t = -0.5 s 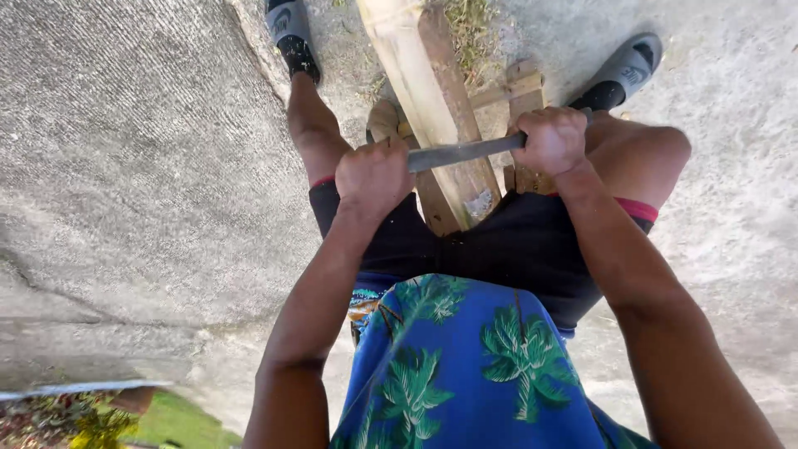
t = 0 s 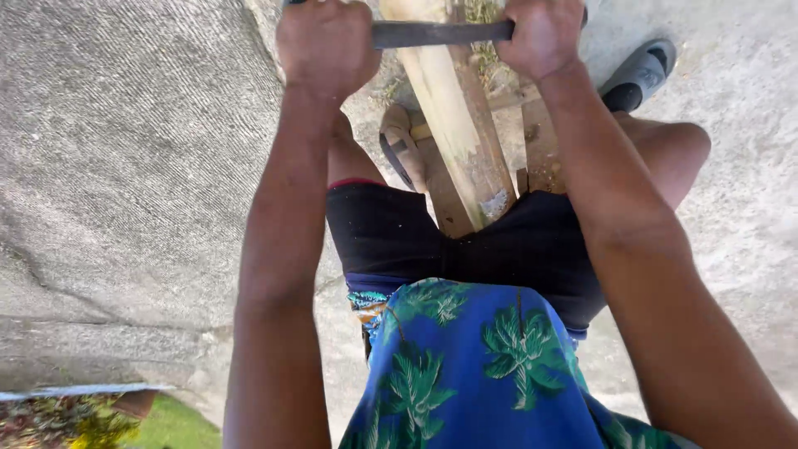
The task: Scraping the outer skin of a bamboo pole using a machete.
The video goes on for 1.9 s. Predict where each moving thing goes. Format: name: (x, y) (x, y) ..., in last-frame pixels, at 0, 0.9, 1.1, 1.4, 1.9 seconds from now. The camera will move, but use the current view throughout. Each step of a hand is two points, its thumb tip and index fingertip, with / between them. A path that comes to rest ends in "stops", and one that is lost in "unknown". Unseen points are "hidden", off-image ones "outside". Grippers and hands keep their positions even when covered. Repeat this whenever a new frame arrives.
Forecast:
dark steel machete: (440, 32) (461, 127) outside (443, 24) outside
left hand: (362, 33)/(349, 32) (391, 122)/(381, 114) (364, 33)/(352, 30) (356, 23)/(351, 21) outside
right hand: (508, 31)/(503, 24) (513, 104)/(509, 99) (502, 17)/(504, 13) outside/(514, 3) outside

